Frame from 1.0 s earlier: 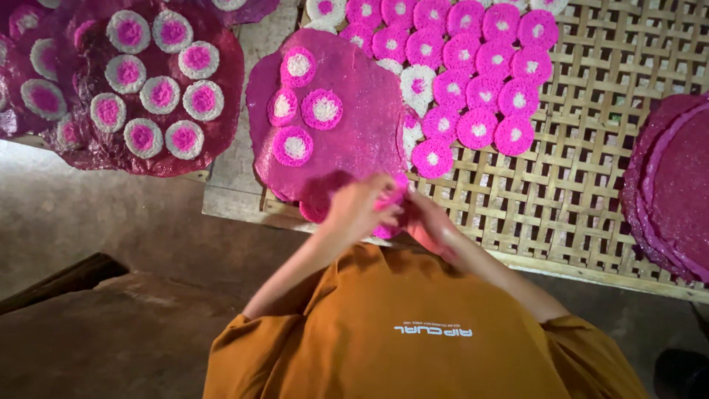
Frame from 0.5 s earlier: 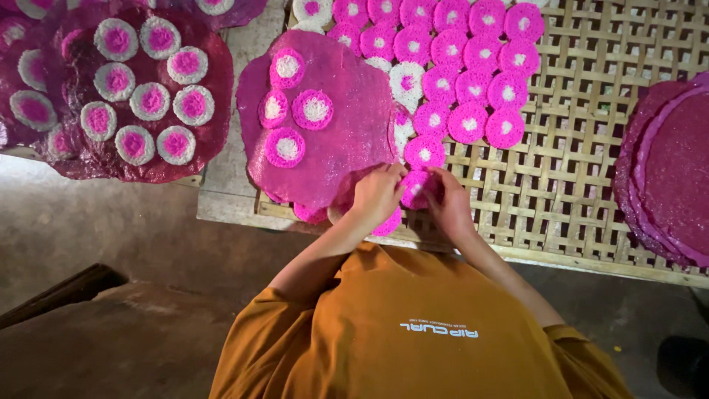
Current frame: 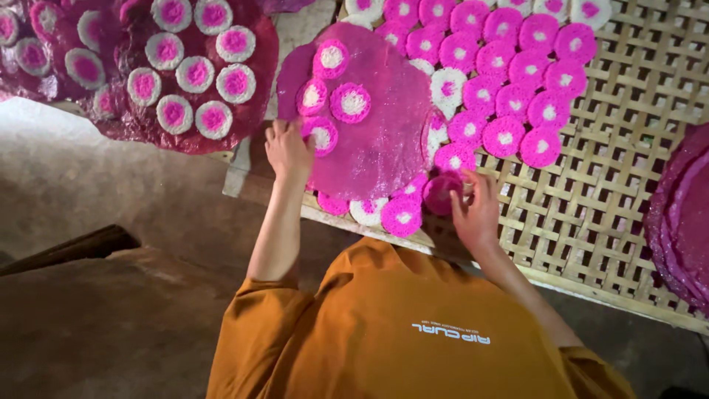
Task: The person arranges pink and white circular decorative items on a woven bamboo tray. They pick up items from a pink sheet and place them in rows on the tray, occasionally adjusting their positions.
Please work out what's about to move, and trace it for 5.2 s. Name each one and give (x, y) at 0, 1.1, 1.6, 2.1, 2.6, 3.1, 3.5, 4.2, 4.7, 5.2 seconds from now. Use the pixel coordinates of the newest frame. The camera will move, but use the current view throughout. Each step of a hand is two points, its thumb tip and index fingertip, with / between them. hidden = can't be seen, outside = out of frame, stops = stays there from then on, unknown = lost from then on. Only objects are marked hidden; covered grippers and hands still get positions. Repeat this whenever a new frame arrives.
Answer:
pink disc with white center: (319, 136) (437, 223) stops
pink disc with white center: (351, 103) (351, 103) (355, 106) (434, 159) (488, 169) (481, 175) (486, 174) stops
pink disc with white center: (330, 58) (330, 58) (330, 58) (330, 58) (330, 58) (335, 65) (334, 66) (508, 184) (524, 180) (525, 178)
left hand: (313, 136)/(298, 123) (425, 221)/(423, 206) (347, 109)/(332, 90) (429, 161)/(430, 147) (470, 165)/(473, 155) (349, 78)/(330, 68) (326, 62)/(318, 62) (503, 173)/(503, 160) (510, 158)/(514, 140) (280, 115)/(272, 105)
right hand: (453, 194)/(464, 171) (438, 225)/(449, 199) (451, 215)/(463, 194) (455, 167)/(439, 157) (490, 175)/(501, 159) (497, 180)/(513, 163) (485, 172)/(493, 160) (509, 185)/(512, 172) (527, 181)/(551, 166) (493, 172)/(502, 166)

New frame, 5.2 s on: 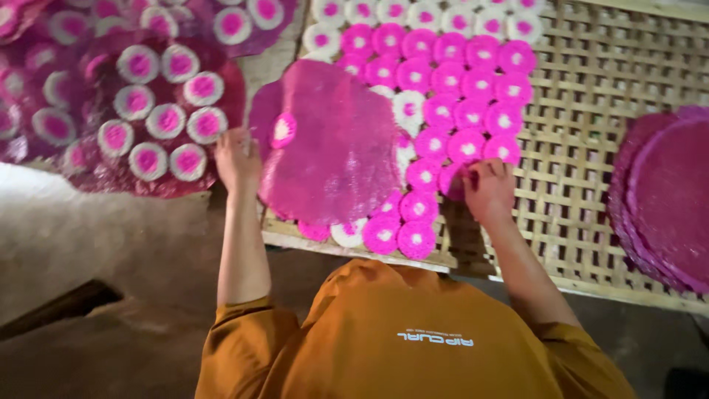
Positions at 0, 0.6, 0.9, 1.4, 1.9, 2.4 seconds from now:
pink disc with white center: (282, 130) (288, 115) (402, 155) (466, 196) (469, 202) (473, 207)
round pink plastic sheet: (326, 143) (326, 143) (326, 143) (326, 143) (332, 124) (424, 122)
left hand: (255, 141)/(246, 132) (286, 115)/(262, 94) (395, 161)/(393, 120) (455, 196)/(457, 183) (397, 174)/(397, 159) (358, 188)/(356, 173)
right hand: (466, 177)/(473, 171) (439, 173)/(446, 161) (423, 164)/(412, 156) (470, 203)/(483, 188) (427, 160)/(436, 148) (524, 108)/(527, 110)

